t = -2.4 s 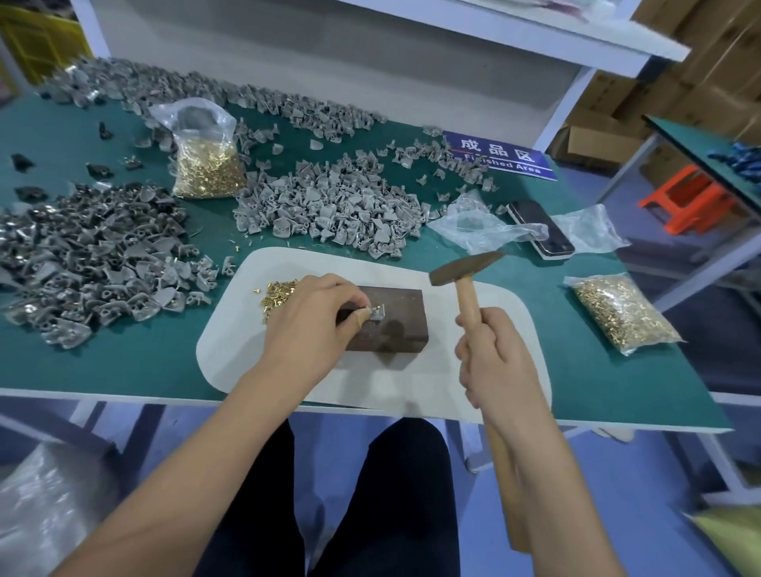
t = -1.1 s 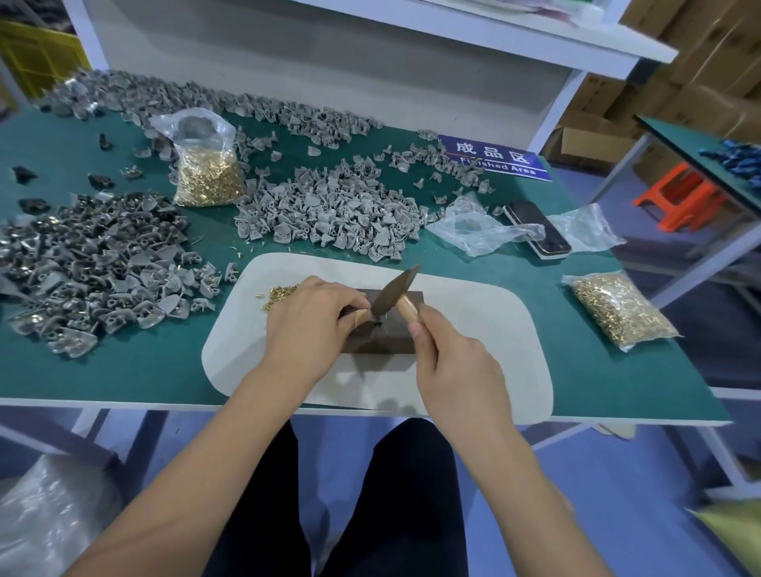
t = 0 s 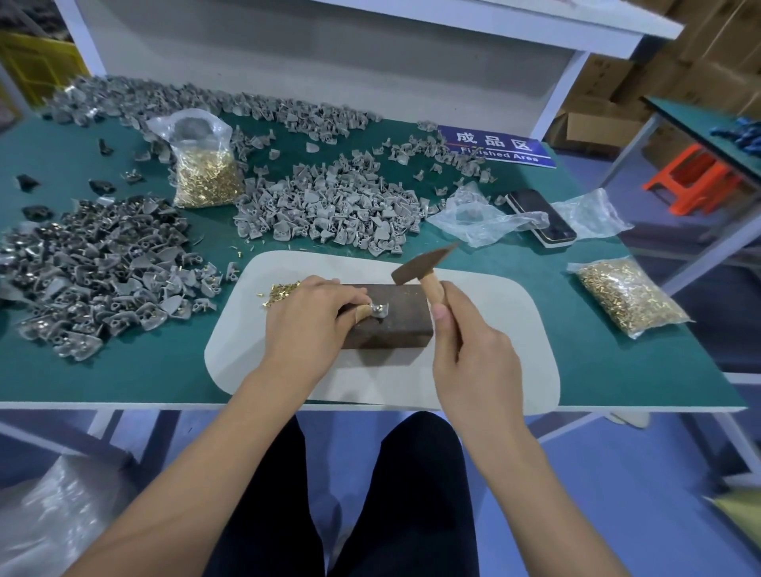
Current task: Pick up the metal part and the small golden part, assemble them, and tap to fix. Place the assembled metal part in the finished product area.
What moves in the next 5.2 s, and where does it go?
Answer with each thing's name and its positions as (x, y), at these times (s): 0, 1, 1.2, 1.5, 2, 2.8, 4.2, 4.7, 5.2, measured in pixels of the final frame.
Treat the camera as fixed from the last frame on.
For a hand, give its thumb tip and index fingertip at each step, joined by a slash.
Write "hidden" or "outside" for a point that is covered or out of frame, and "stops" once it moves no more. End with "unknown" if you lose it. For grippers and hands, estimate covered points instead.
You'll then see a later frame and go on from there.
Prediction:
hammer with wooden handle: (434, 292) (457, 320) stops
small gray metal part: (379, 310) (326, 309) (263, 311) (192, 301) hidden hidden hidden hidden hidden
small gray metal part: hidden hidden hidden hidden hidden hidden (353, 252) (366, 276) (379, 301)
left hand: (370, 302)/(368, 301) (313, 318)/(318, 307) (256, 321)/(259, 308) (182, 315)/(174, 299) (193, 316)/(194, 297) (257, 295)/(262, 297) (348, 242)/(348, 239) (379, 296)/(380, 294) (367, 305)/(371, 290)
right hand: (437, 309)/(430, 288) (340, 315)/(334, 308) (277, 314)/(273, 307) (204, 299)/(204, 302) (261, 278)/(258, 279) (345, 277)/(339, 284) (376, 248)/(375, 249) (417, 284)/(430, 280) (409, 295)/(407, 291)

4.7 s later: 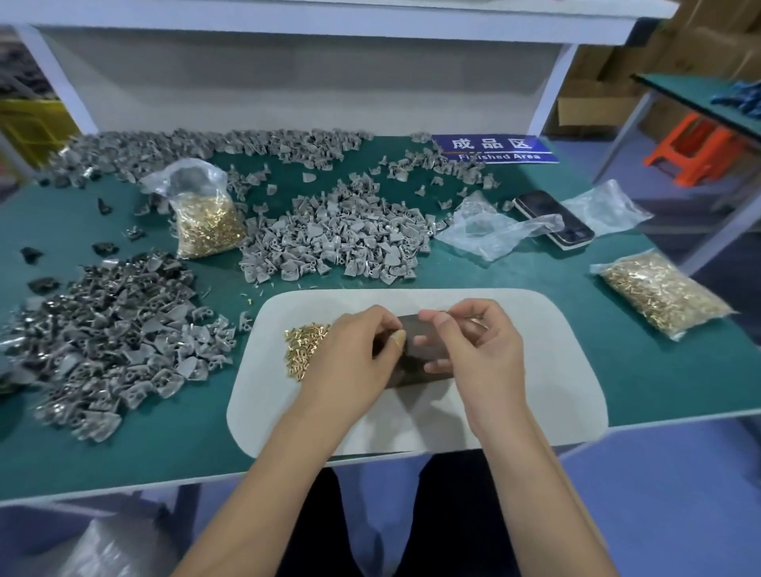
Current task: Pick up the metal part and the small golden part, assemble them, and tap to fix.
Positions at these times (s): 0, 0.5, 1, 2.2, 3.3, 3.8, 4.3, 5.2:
hammer with wooden handle: (472, 327) (472, 327) (472, 327) (472, 327) (506, 312) (465, 339) (458, 321) (433, 336)
small gray metal part: (383, 313) (401, 338) (397, 337) (399, 337) (403, 341) (403, 341) (402, 341) (393, 343)
left hand: (400, 333)/(401, 330) (388, 344)/(390, 328) (393, 344)/(396, 335) (392, 336)/(391, 331) stops
right hand: (439, 316)/(452, 311) (432, 331)/(429, 326) (405, 334)/(400, 329) (407, 333)/(397, 331) (515, 329)/(509, 341) (470, 345)/(462, 343) (462, 323)/(449, 311) (440, 339)/(431, 320)

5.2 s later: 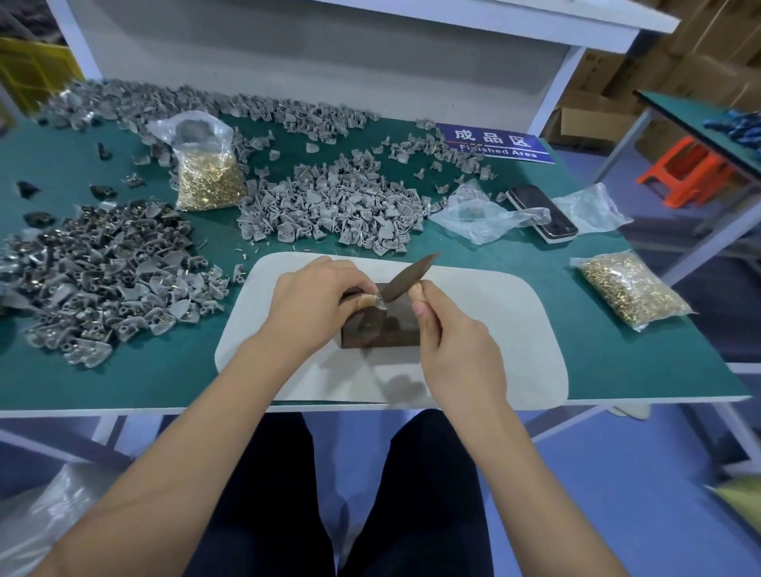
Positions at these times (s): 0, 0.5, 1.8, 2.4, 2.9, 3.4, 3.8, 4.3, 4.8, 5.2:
hammer with wooden handle: (417, 295) (422, 296) (429, 288) (419, 282) (414, 296) (414, 300) (458, 286) (448, 298) (439, 283) (435, 288)
left hand: (378, 295)/(374, 293) (375, 298)/(372, 298) (370, 297)/(367, 297) (371, 297)/(368, 298) (371, 295)/(366, 295) (368, 294)/(365, 294) (366, 306)/(368, 303) stops
right hand: (424, 298)/(417, 283) (427, 303)/(418, 290) (435, 292)/(424, 278) (422, 292)/(417, 271) (424, 298)/(413, 289) (419, 313)/(407, 296) (462, 298)/(457, 279) (442, 308)/(441, 289) (434, 286)/(427, 279) (431, 289)/(424, 278)

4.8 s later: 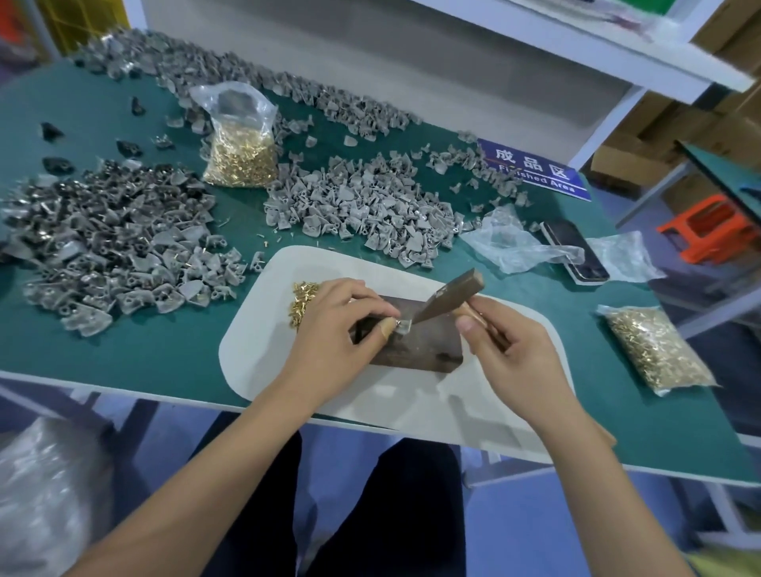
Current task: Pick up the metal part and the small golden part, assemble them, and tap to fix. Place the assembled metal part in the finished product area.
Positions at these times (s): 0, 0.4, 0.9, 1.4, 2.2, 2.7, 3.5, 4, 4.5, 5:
hammer with wooden handle: (468, 314) (464, 318) (508, 325) (536, 401) (507, 358) stops
small gray metal part: (403, 326) (403, 329) (402, 326) (396, 320) (394, 318) (395, 319) (388, 317) stops
right hand: (466, 318)/(456, 307) (462, 320)/(453, 306) (507, 337)/(501, 304) (461, 311)/(456, 297) (426, 311)/(421, 304) (422, 316)/(415, 303) (397, 309)/(386, 308) (399, 314)/(397, 315) (399, 317)/(395, 321) (398, 318)/(394, 322)

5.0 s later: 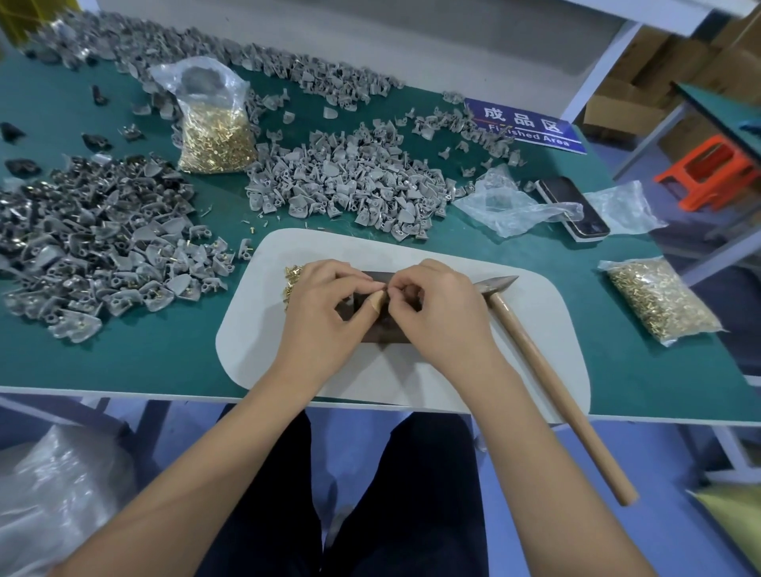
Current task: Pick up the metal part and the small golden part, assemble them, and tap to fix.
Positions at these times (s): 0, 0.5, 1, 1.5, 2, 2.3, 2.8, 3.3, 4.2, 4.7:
hammer with wooden handle: (510, 321) (510, 321) (510, 321) (523, 292) (472, 289) (446, 293) (454, 292) (453, 291) (438, 300) (467, 293)
right hand: (396, 292)/(392, 297) (397, 293)/(392, 300) (450, 278)/(446, 264) (534, 309)/(527, 300) (466, 303)/(469, 294) (444, 300)/(445, 326) (451, 301)/(438, 312) (449, 304)/(440, 310) (439, 310)/(432, 310) (469, 303)/(461, 287)

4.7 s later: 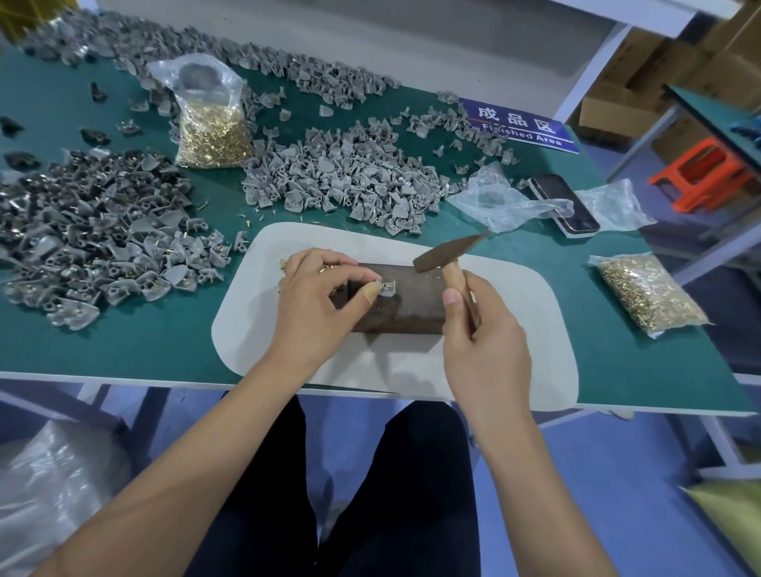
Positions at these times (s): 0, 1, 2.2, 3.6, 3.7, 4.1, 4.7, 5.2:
hammer with wooden handle: (455, 282) (443, 285) (505, 322) stops
small gray metal part: (386, 288) (387, 291) (381, 285) (362, 267) (362, 268) (370, 271) (364, 271) (360, 268)
left hand: (374, 283)/(375, 276) (372, 283)/(376, 275) (365, 287)/(370, 279) (353, 273)/(364, 255) (354, 273)/(365, 258) (362, 275)/(369, 261) (355, 278)/(367, 262) (352, 272)/(357, 263)
right hand: (458, 292)/(451, 278) (434, 282)/(433, 303) (392, 261)/(388, 272) (377, 265)/(370, 266) (378, 268)/(371, 270) (382, 276)/(378, 276) (376, 276)/(369, 277) (371, 271)/(364, 273)

